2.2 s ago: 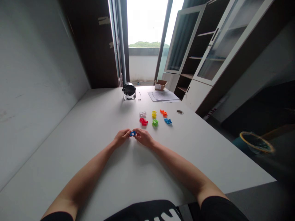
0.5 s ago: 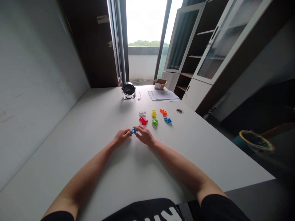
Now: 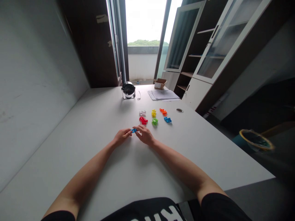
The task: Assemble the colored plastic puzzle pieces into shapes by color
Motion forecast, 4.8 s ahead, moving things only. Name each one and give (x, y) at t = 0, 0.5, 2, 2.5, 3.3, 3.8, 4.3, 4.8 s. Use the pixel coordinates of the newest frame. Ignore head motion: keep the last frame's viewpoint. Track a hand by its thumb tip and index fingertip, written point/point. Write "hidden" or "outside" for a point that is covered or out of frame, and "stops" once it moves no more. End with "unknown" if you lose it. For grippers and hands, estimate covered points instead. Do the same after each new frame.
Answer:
blue plastic puzzle piece: (134, 131) (134, 131) (169, 119) stops
left hand: (132, 132)/(132, 136) (133, 132)/(132, 137) (132, 133)/(134, 134) (132, 133)/(134, 135) (125, 131)/(125, 126) (128, 139)/(127, 126) stops
right hand: (136, 132)/(133, 128) (136, 132)/(135, 130) (168, 120)/(169, 118) (169, 119)/(169, 117) (133, 134)/(131, 128) (131, 140)/(131, 129) (132, 141)/(131, 129) unknown

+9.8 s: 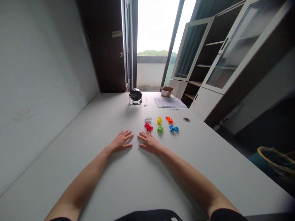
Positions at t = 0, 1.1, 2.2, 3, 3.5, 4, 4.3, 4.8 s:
blue puzzle piece cluster: (172, 128) (172, 128) (172, 128) (169, 126) (167, 125) (165, 125) hidden hidden
orange puzzle piece cluster: (169, 120) (169, 120) (169, 120) (168, 119) (163, 117) stops
left hand: (132, 146)/(134, 136) (132, 146)/(134, 135) (132, 140)/(133, 133) (159, 137)/(156, 121) (160, 134)/(156, 120) (160, 133)/(155, 120) (158, 127)/(153, 118) (155, 120)/(153, 118)

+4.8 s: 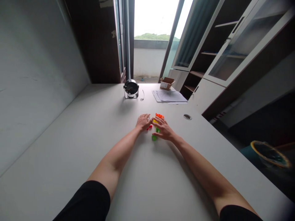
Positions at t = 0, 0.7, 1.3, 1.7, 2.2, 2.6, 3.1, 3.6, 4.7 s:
blue puzzle piece cluster: hidden hidden (164, 125) (164, 127) (160, 129) (159, 128) (159, 130) (146, 133) (101, 134)
red puzzle piece cluster: (150, 127) (151, 127) (150, 127) (143, 124) hidden hidden hidden hidden hidden
green puzzle piece cluster: (156, 134) (156, 130) (159, 129) (159, 128) (155, 126) (153, 124) (154, 125) (140, 128) (95, 134)
yellow puzzle piece cluster: (155, 122) (156, 121) (156, 120) (156, 120) (153, 121) (153, 121) (152, 122) (138, 126) (92, 131)
orange puzzle piece cluster: (159, 117) (160, 117) (159, 115) hidden hidden hidden hidden (143, 122) (101, 125)
left hand: (153, 119)/(151, 115) (151, 121)/(152, 117) (157, 129)/(156, 118) (161, 133)/(161, 121) (159, 130)/(157, 119) (158, 129)/(155, 118) (157, 130)/(155, 120) (144, 132)/(142, 124) (98, 134)/(96, 126)
right hand: (153, 133)/(151, 122) (154, 133)/(152, 122) (159, 117)/(156, 114) (158, 116)/(155, 116) (156, 117)/(153, 117) (154, 115)/(151, 116) (155, 118)/(152, 119) (145, 120)/(142, 119) (105, 120)/(102, 121)

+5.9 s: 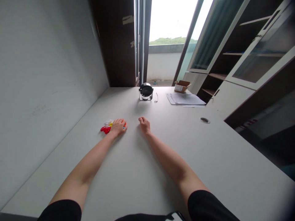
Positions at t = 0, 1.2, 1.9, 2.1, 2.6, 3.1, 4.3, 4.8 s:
left hand: (127, 127)/(127, 123) (137, 134)/(137, 128) (139, 137)/(140, 129) (138, 139)/(138, 131) (141, 141)/(140, 130) unknown
right hand: (140, 119)/(138, 120) (139, 121)/(137, 123) (156, 138)/(154, 134) (156, 140)/(154, 135) (152, 143)/(151, 133) stops

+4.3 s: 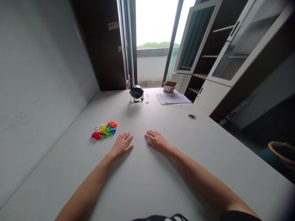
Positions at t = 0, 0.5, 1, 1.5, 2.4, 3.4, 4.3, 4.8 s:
right hand: (148, 144)/(145, 136) (146, 144)/(144, 135) (145, 142)/(144, 133) (143, 141)/(142, 131) (143, 139)/(142, 130) stops

